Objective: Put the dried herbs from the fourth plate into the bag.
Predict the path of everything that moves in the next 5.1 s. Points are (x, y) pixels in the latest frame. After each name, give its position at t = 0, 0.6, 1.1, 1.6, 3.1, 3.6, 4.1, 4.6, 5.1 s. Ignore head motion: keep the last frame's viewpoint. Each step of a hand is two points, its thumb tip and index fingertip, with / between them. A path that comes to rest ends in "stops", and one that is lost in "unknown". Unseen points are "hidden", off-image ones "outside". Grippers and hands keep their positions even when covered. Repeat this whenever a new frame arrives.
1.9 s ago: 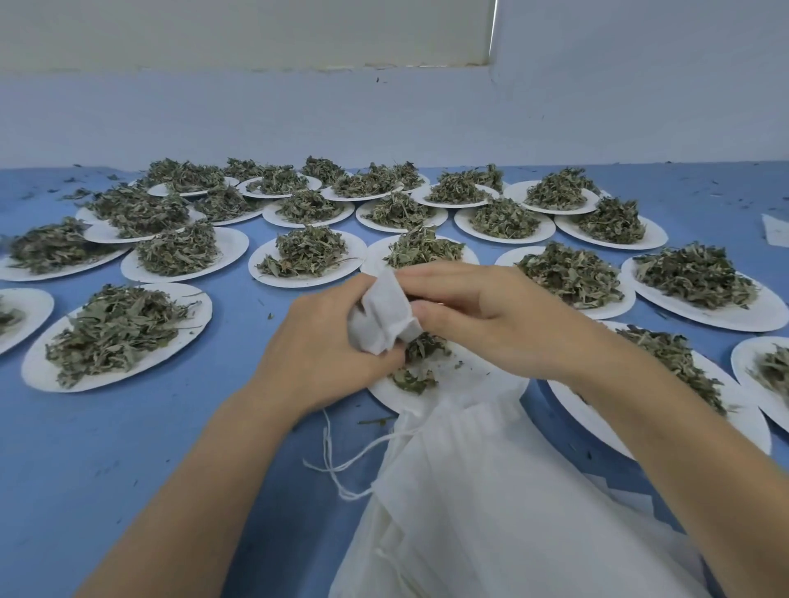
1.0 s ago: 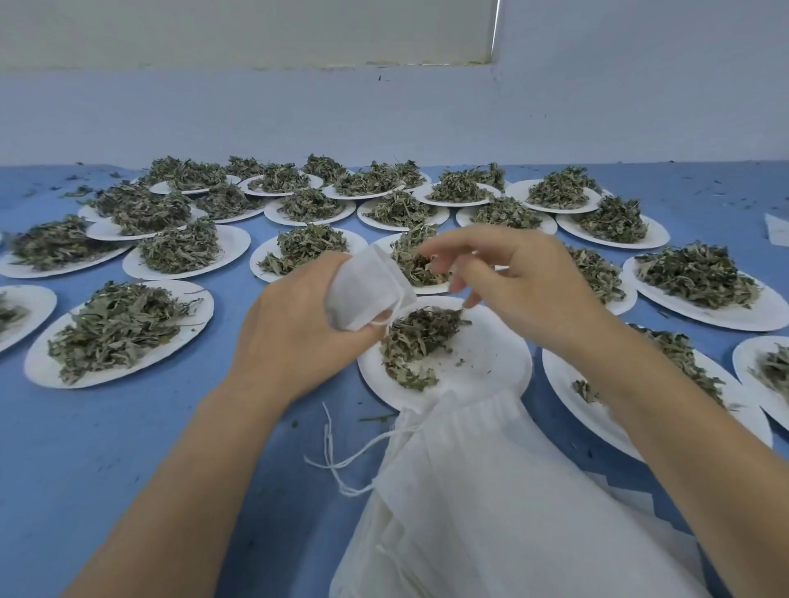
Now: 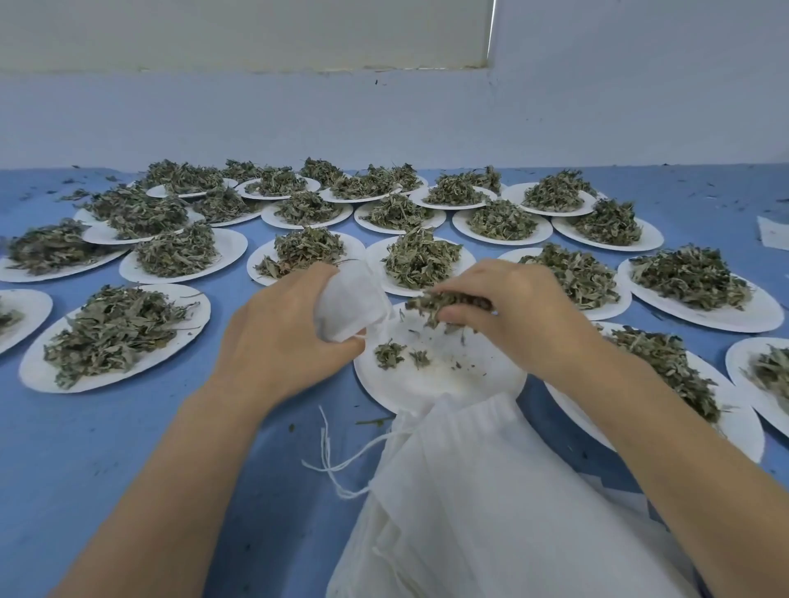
small white drawstring bag: (350, 301) (396, 316) (387, 306) (412, 322) (357, 305) (360, 309) (361, 317) (374, 325) (380, 321)
dried green herbs: (441, 305) (435, 303) (426, 302) hidden hidden hidden hidden hidden hidden
left hand: (365, 332)/(346, 284) (424, 345)/(400, 310) (427, 330)/(398, 294) (446, 346)/(420, 306) (383, 323)/(360, 281) (377, 330)/(362, 282) (385, 344)/(362, 291) (394, 352)/(380, 298) (418, 351)/(402, 304)
right hand: (435, 311)/(426, 287) (405, 327)/(393, 290) (423, 311)/(375, 295) (423, 333)/(384, 324) (384, 365)/(373, 358) (404, 370)/(395, 360) (432, 355)/(416, 365) (429, 309)/(414, 298) (394, 324)/(376, 320)

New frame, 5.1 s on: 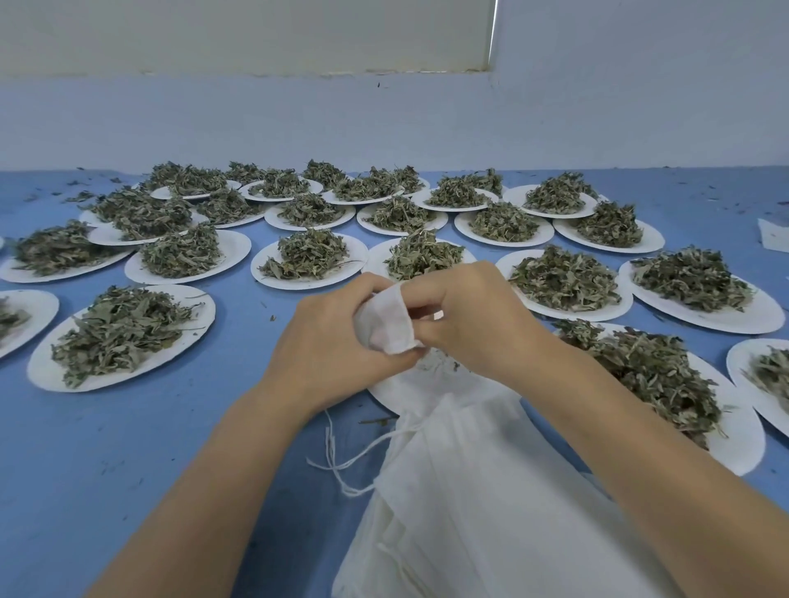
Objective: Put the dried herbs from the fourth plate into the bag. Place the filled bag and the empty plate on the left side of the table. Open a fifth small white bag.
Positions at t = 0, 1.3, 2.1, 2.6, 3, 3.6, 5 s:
small white drawstring bag: (386, 321) (151, 206) outside outside outside stops
white paper plate: (438, 372) (280, 276) outside outside outside stops
small white drawstring bag: (524, 506) (524, 506) (524, 506) (524, 506) (524, 506) (524, 506) (295, 260)
left hand: (421, 351)/(405, 305) (186, 214)/(142, 231) outside outside outside (400, 372)/(402, 385) (322, 131)/(335, 137)
right hand: (397, 325)/(379, 321) (228, 345)/(299, 208) outside outside outside (432, 416)/(400, 402) (308, 181)/(362, 202)

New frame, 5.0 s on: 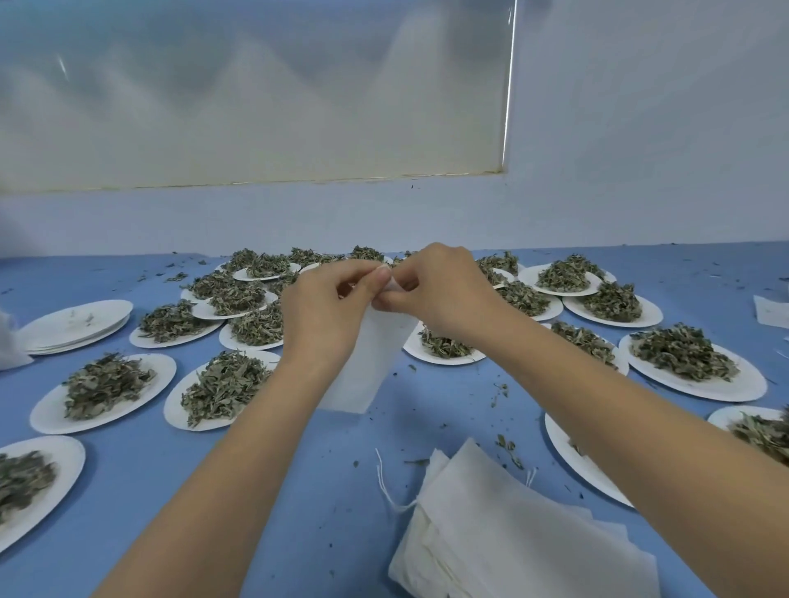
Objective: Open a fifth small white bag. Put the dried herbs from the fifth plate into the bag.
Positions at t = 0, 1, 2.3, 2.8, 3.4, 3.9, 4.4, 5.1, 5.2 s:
small white drawstring bag: (370, 345) (188, 369) (197, 361) (211, 370) (214, 363) (207, 359) (230, 371) (209, 364) (208, 369)
dried green herbs: (224, 386) (224, 386) (222, 378) (224, 377) (227, 384) (226, 382) (240, 389) (228, 388) (228, 388)
left hand: (386, 266)/(393, 269) (178, 396)/(161, 358) (203, 362)/(183, 335) (212, 372)/(204, 340) (215, 359)/(212, 330) (206, 366)/(194, 330) (219, 377)/(210, 340) (187, 371)/(179, 356) (180, 376)/(173, 364)
right hand: (376, 294)/(410, 309) (241, 331)/(242, 334) (215, 348)/(212, 318) (211, 341)/(198, 325) (200, 350)/(198, 340) (208, 336)/(197, 336) (221, 363)/(187, 356) (225, 334)/(206, 330) (229, 366)/(218, 354)

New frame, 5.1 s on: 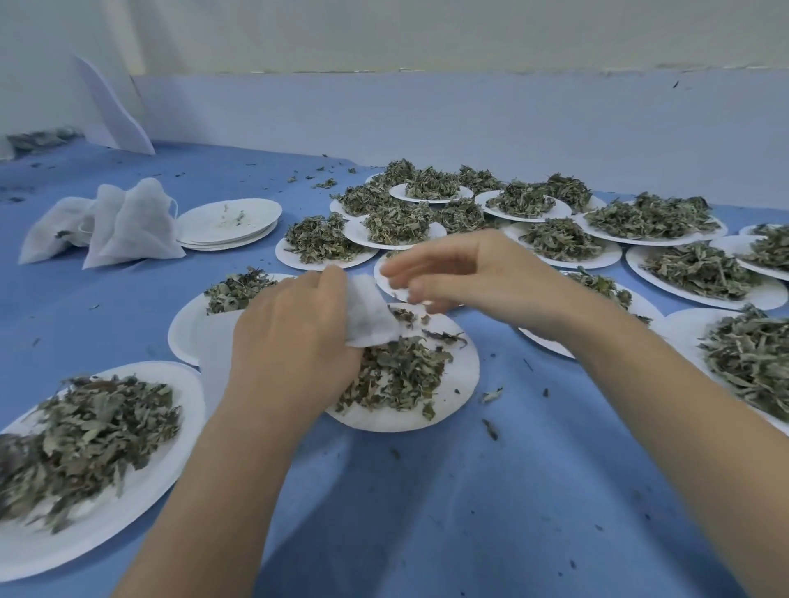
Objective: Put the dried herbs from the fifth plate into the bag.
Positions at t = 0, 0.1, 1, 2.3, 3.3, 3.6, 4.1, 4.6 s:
small white drawstring bag: (365, 314) (362, 321) (386, 325) (331, 292) (331, 309) (350, 316) (364, 314) (370, 317)
dried green herbs: (397, 372) (397, 372) (414, 337) (380, 359) (406, 282) (399, 300) (383, 293) (412, 375)
left hand: (340, 325)/(334, 301) (331, 329)/(326, 313) (404, 339)/(362, 325) (312, 329)/(278, 304) (294, 349)/(283, 314) (327, 354)/(313, 317) (388, 322)/(344, 321) (384, 316)/(349, 312)
right hand: (407, 286)/(379, 273) (404, 339)/(385, 311) (391, 321)/(364, 305) (344, 336)/(345, 317) (423, 274)/(427, 281) (398, 287)/(392, 289) (375, 321)/(363, 291) (391, 332)/(358, 305)

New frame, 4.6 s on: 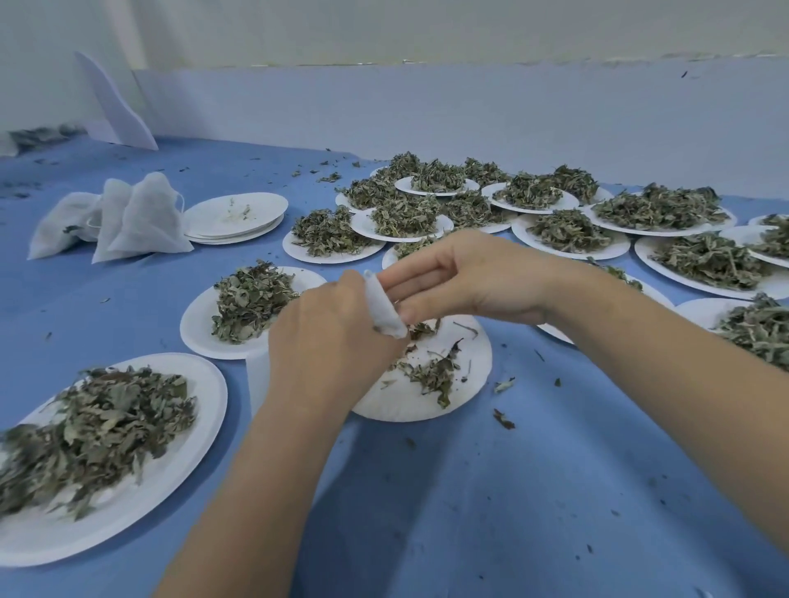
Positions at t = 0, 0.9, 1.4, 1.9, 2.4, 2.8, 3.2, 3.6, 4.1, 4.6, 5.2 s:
small white drawstring bag: (382, 308) (338, 285) (334, 281) (364, 311) (375, 323) (374, 325) (386, 326) (391, 314) (389, 324) (401, 318) (387, 311)
dried green herbs: (432, 367) (432, 367) (426, 373) (415, 369) (456, 366) (457, 342) (458, 317) (428, 294) (419, 322) hidden hidden
left hand: (396, 307)/(361, 304) (339, 317)/(309, 287) (332, 316)/(304, 285) (381, 343)/(337, 326) (373, 357)/(346, 338) (370, 357)/(346, 336) (391, 361)/(369, 327) (434, 337)/(377, 332) (439, 344)/(383, 347) (450, 339)/(400, 315) (442, 313)/(404, 314)
right hand: (405, 323)/(371, 296) (441, 302)/(397, 306) (441, 338)/(371, 355) (379, 379)/(373, 369) (435, 403)/(402, 339) (402, 381)/(414, 362) (409, 294)/(431, 303) (375, 302)/(409, 311) (417, 311)/(403, 325) (404, 319)/(395, 316) (394, 318)/(364, 325)

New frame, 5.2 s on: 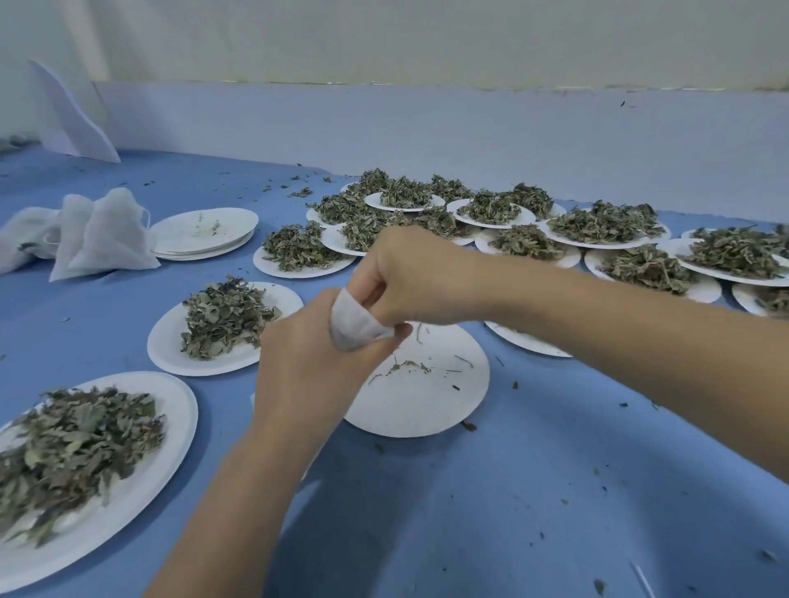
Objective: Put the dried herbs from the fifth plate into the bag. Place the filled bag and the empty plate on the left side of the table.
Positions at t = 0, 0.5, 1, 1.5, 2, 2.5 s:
small white drawstring bag: (355, 323) (343, 325) (292, 317) (191, 202) (126, 230) (97, 226)
white paper plate: (411, 376) (411, 376) (404, 376) (288, 224) (188, 214) (171, 210)
left hand: (406, 324)/(371, 326) (354, 366)/(334, 332) (319, 340)/(285, 316) (218, 211)/(180, 211) (144, 225)/(83, 240) (131, 227)/(96, 211)
right hand: (361, 330)/(333, 337) (374, 309)/(334, 289) (369, 451)/(428, 312) (239, 289)/(319, 158) (163, 229)/(233, 181) (155, 240)/(211, 177)

